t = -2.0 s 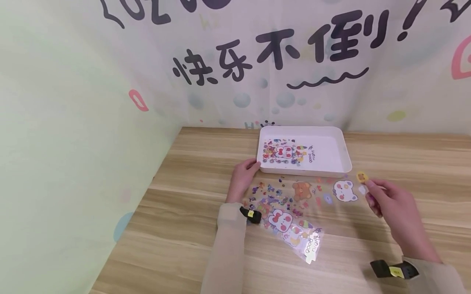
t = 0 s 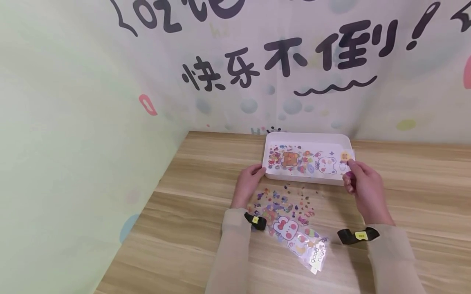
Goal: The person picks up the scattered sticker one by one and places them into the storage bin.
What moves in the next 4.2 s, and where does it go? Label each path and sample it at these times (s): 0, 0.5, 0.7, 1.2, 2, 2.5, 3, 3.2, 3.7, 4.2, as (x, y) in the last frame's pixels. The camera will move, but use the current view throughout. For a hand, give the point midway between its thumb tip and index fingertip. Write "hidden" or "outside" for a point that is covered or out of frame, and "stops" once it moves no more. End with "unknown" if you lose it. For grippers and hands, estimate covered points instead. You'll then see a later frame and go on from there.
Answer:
clear sticker sheet with brown and white bears: (315, 163) (312, 158) (311, 156) (306, 155) (301, 156) (299, 158) stops
right hand: (345, 162) (341, 157) (339, 155) (335, 151) (326, 154) (322, 157) (322, 156) (321, 158) stops

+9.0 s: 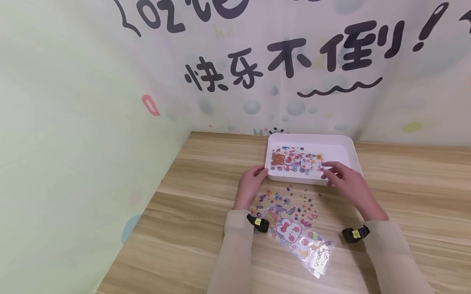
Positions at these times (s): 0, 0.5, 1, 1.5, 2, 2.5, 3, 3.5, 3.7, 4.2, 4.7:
right hand: (321, 169) (319, 182) (320, 193) (317, 206) (316, 226) (310, 234) (310, 227) (316, 235) (315, 239) (314, 237) (317, 229)

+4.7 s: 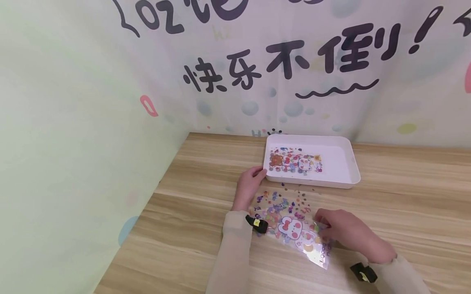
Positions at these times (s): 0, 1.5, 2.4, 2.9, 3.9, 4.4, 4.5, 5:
clear sticker sheet with white rabbit and 'good night' text: (303, 235) (321, 221) (346, 217) (357, 216) (366, 215) (360, 211) (358, 210) (348, 202)
right hand: (316, 229) (335, 204) (358, 196) (372, 194) (385, 192) (379, 190) (377, 189) (369, 186)

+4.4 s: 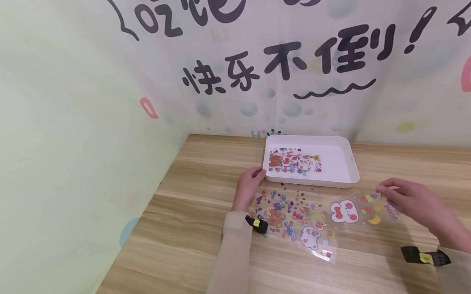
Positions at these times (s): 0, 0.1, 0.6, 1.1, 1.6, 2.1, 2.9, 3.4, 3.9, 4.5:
clear sticker sheet with white rabbit and 'good night' text: (358, 210) (357, 209) (347, 201) (336, 192) (329, 180) (325, 169) (316, 162) (312, 161) (306, 162) (308, 162)
right hand: (377, 189) (376, 188) (368, 185) (356, 176) (350, 166) (347, 158) (337, 153) (332, 150) stops

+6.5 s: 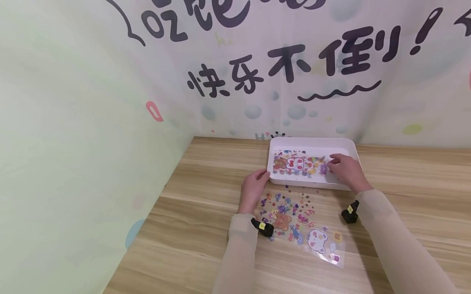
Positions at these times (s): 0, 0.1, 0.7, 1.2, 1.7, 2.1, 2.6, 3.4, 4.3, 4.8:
right hand: (328, 161) (328, 161) (329, 161) (329, 161) (329, 156) (329, 151) (328, 159) (333, 180) (330, 209) (331, 220)

